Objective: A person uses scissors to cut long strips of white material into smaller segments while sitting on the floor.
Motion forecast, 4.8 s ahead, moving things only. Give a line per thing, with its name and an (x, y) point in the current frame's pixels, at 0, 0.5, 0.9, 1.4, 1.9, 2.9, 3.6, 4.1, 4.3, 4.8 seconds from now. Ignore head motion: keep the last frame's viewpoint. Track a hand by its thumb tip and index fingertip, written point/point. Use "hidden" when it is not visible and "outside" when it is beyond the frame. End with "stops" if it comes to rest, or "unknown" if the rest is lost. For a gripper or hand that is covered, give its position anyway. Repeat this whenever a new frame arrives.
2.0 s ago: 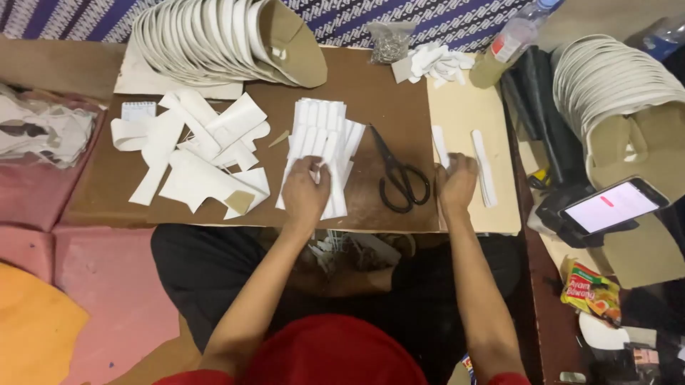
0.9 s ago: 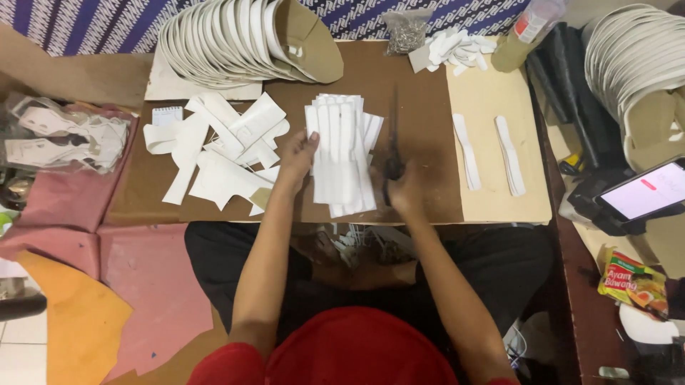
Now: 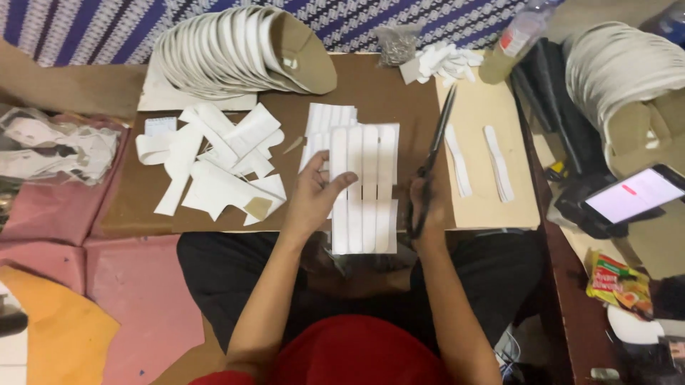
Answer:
black scissors: (428, 166) (434, 172) (419, 186) (435, 180) (442, 182) (446, 172) (471, 206) (454, 203) (429, 226) (398, 236)
white sheet of strip patterns: (364, 188) (380, 214) (376, 221) (378, 221) (375, 206) (369, 207) (405, 172) (399, 181) (377, 142) (394, 159)
left hand: (355, 176)/(345, 159) (387, 195)/(385, 192) (388, 188)/(386, 188) (391, 189)/(388, 196) (374, 180)/(372, 187) (365, 211)/(367, 193) (368, 182)/(329, 149) (398, 205)/(396, 169) (376, 180)/(371, 143) (383, 192)/(382, 154)
right hand: (417, 172)/(415, 177) (397, 185)/(416, 183) (386, 194)/(418, 191) (412, 184)/(426, 188) (406, 199)/(422, 199) (398, 188)/(426, 178) (417, 196)/(439, 202) (402, 206)/(422, 204) (423, 244)/(408, 239) (395, 253)/(381, 259)

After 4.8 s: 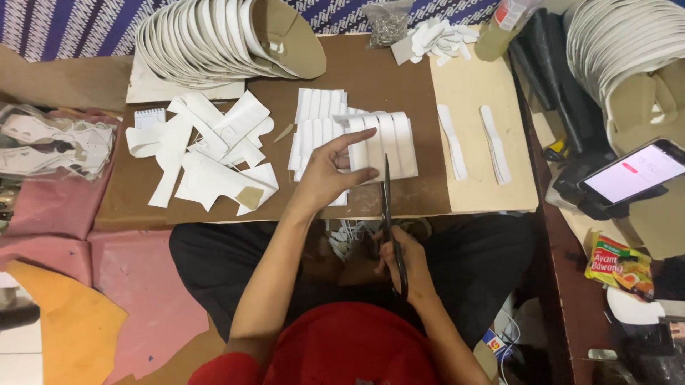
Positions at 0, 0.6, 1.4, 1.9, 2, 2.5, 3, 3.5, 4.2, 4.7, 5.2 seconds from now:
black scissors: (389, 222) (396, 225) (399, 220) stops
white sheet of strip patterns: (382, 142) (395, 141) (392, 144) (395, 153) (396, 153) (393, 153) (395, 155) (395, 155) (392, 142) (392, 143) (389, 147)
left hand: (371, 177)/(370, 138) (381, 175)/(379, 141) (389, 180)/(388, 140) (392, 184)/(390, 143) (393, 185)/(391, 144) (392, 185)/(390, 144) (395, 186)/(393, 144) (394, 188)/(390, 146) (393, 183)/(387, 134) (394, 188)/(388, 138) (389, 193)/(383, 146)
right hand: (384, 240)/(373, 245) (394, 241)/(382, 245) (398, 233)/(387, 240) (404, 239)/(384, 242) (406, 236)/(384, 243) (406, 235)/(386, 250) (409, 234)/(382, 245) (410, 235)/(385, 250) (408, 235)/(383, 250) (406, 236)/(390, 259) (405, 229)/(391, 255)

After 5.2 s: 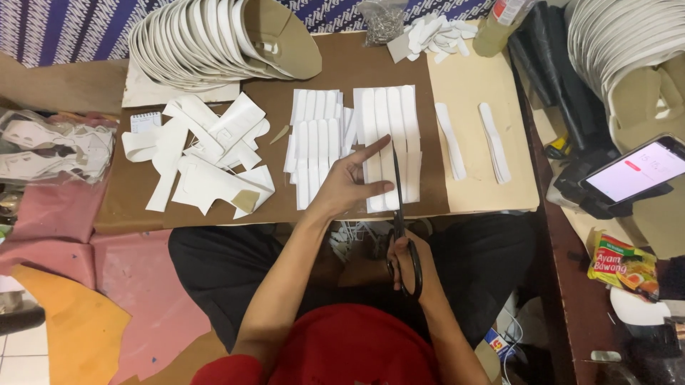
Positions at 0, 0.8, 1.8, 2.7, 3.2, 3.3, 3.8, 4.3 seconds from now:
black scissors: (400, 220) (401, 208) (405, 193) (410, 168) (403, 165) (409, 171) (403, 184) (405, 193)
white sheet of strip patterns: (387, 148) (391, 160) (396, 153) (396, 153) (384, 153) (367, 151) (380, 178) (377, 181)
left hand: (388, 194)/(381, 146) (388, 186)/(383, 153) (392, 150)/(387, 115) (397, 148)/(391, 115) (387, 142)/(382, 113) (378, 127)/(374, 115) (399, 144)/(395, 146) (398, 153)/(392, 156)
right hand: (404, 229)/(391, 256) (409, 222)/(384, 240) (406, 205)/(396, 235) (408, 171)/(400, 203) (399, 166)/(398, 194) (406, 173)/(402, 195) (408, 209)/(380, 201) (416, 219)/(385, 223)

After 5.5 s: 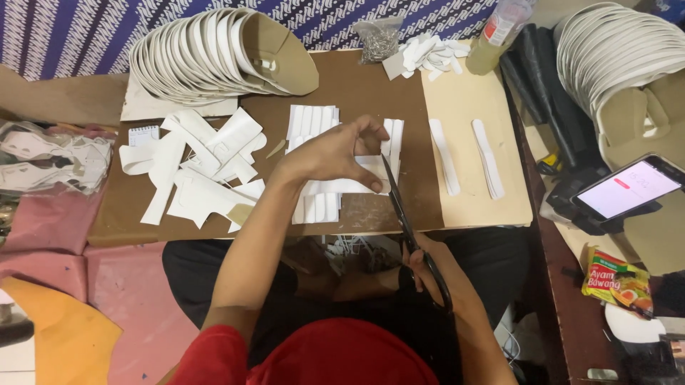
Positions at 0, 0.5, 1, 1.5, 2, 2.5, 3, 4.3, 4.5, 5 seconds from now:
white sheet of strip patterns: (353, 175) (377, 145) (375, 142) (382, 140) (397, 136) (403, 148) (403, 148) (400, 157) (399, 152) (394, 157)
left hand: (380, 191)/(383, 140) (394, 164)/(379, 140) (398, 172)/(382, 148) (402, 173)/(390, 147) (399, 178)/(383, 148) (398, 180)/(387, 150) (396, 183)/(388, 150) (389, 195)/(387, 159) (389, 194)/(388, 159) (387, 174)/(382, 144)
right hand: (417, 246)/(402, 262) (428, 238)/(381, 256) (400, 235)/(373, 226) (385, 237)/(378, 238) (410, 239)/(381, 237) (407, 244)/(382, 235) (407, 243)/(389, 254) (406, 241)/(386, 253) (406, 240)/(387, 257) (400, 235)/(380, 251)

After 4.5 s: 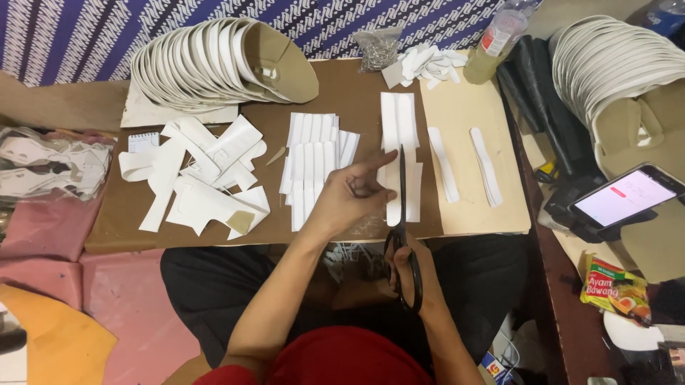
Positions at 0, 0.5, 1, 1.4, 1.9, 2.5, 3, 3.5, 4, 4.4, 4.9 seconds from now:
black scissors: (404, 227) (401, 227) (402, 227) (404, 218) (404, 217) (399, 224) (400, 223) (391, 211) (384, 197) (391, 210) (383, 225)
white sheet of strip patterns: (400, 158) (396, 164) (395, 167) (397, 176) (397, 178) (390, 200) (390, 202) (381, 193) (373, 187) (354, 171) (367, 215)
left hand: (390, 200)/(390, 165) (389, 180)/(383, 150) (390, 184)/(384, 152) (393, 199)/(389, 165) (395, 199)/(390, 164) (385, 188)/(381, 155) (389, 191)/(385, 159) (383, 185)/(376, 153) (374, 179)/(372, 151) (359, 157)/(355, 146) (371, 192)/(379, 200)
right hand: (408, 246)/(388, 263) (401, 241)/(381, 256) (402, 244)/(383, 262) (403, 245)/(389, 211) (404, 247)/(390, 209) (397, 250)/(377, 224) (398, 243)/(386, 259) (391, 217)/(376, 231) (382, 201)/(379, 227) (389, 221)/(380, 231) (387, 261)/(360, 229)

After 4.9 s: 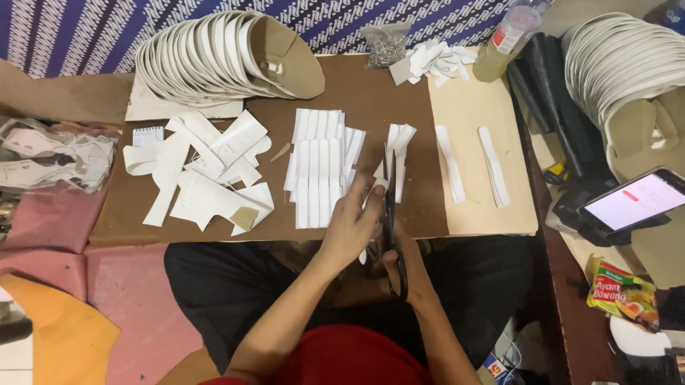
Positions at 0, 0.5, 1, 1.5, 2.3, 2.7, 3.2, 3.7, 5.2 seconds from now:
black scissors: (390, 222) (394, 225) (398, 229) (402, 236) (409, 253) (410, 257) (409, 254) (444, 215) (461, 198)
white sheet of strip patterns: (374, 212) (378, 211) (382, 206) (381, 202) (369, 206) (366, 203) (366, 201) (404, 218) (448, 153)
left hand: (378, 189)/(386, 197) (385, 189)/(392, 197) (391, 198)/(396, 203) (388, 197)/(392, 208) (378, 215)/(375, 215) (372, 212)/(372, 212) (370, 207)/(371, 209) (402, 184)/(405, 172) (406, 157)/(399, 150)
right hand: (394, 258)/(366, 225) (396, 263)/(379, 213) (375, 257)/(374, 257) (413, 268)/(384, 280) (432, 284)/(406, 286) (424, 281)/(411, 285) (421, 278)/(406, 284) (391, 238)/(421, 223) (443, 198)/(465, 205)

